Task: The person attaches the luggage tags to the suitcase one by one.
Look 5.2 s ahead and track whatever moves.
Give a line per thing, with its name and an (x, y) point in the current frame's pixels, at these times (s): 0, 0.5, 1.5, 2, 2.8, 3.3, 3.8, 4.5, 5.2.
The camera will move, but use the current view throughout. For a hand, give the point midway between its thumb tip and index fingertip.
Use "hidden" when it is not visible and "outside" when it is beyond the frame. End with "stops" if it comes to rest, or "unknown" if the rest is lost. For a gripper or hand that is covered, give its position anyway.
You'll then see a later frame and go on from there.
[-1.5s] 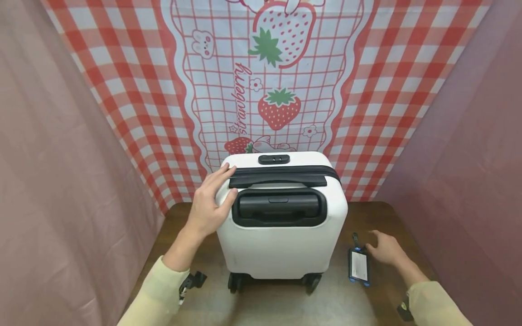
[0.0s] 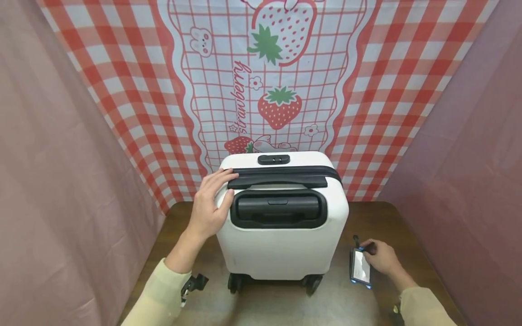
blue luggage tag with black strap: (361, 267) (364, 253) (365, 207) (366, 202) (369, 201) (355, 214) (341, 222) (324, 222) (309, 228)
small white wheeled suitcase: (279, 219) (279, 219) (279, 219) (279, 219) (279, 219) (279, 219) (278, 213) (277, 206) (278, 208)
right hand: (366, 250) (371, 240) (380, 194) (382, 190) (389, 185) (376, 194) (359, 204) (330, 205) (315, 208)

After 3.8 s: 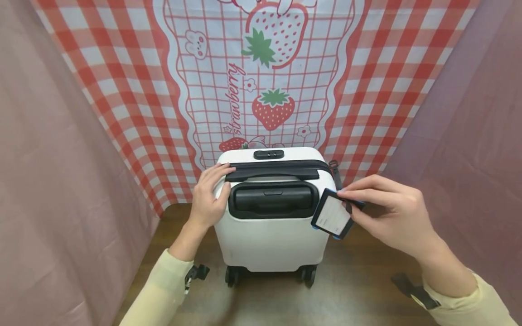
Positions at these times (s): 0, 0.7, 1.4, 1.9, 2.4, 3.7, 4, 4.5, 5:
blue luggage tag with black strap: (333, 215) (316, 216) (302, 222) (304, 224) (307, 225) (300, 243) (298, 235) (300, 235) (312, 230)
left hand: (237, 174) (238, 168) (300, 204) (308, 207) (304, 199) (291, 192) (282, 182) (284, 169) (265, 165)
right hand: (349, 198) (322, 201) (308, 205) (311, 206) (313, 210) (312, 220) (321, 223) (322, 225) (333, 218)

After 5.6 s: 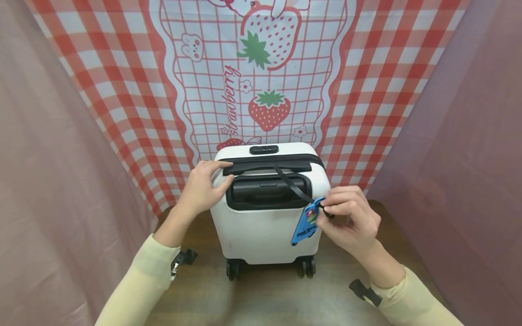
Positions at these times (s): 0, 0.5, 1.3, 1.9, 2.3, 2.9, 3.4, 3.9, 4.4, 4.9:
blue luggage tag with black strap: (307, 223) (302, 219) (304, 209) (296, 200) (290, 199) (281, 193) (279, 196) (272, 192) stops
left hand: (238, 169) (238, 170) (237, 170) (238, 170) (238, 170) (238, 170) (237, 170) (258, 156) (266, 156) (269, 159)
right hand: (329, 208) (323, 204) (322, 185) (315, 178) (309, 176) (293, 174) (282, 174) (275, 173) (275, 172) (277, 167)

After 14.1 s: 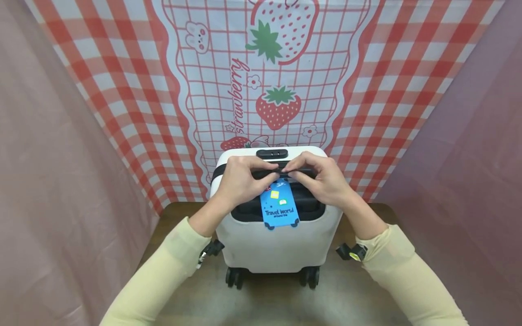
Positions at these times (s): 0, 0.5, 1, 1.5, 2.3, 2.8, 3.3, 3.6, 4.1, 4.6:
right hand: (294, 173) (296, 172) (292, 161) (283, 171) (280, 171) (281, 170) (283, 170) (282, 171) (281, 171) (283, 165)

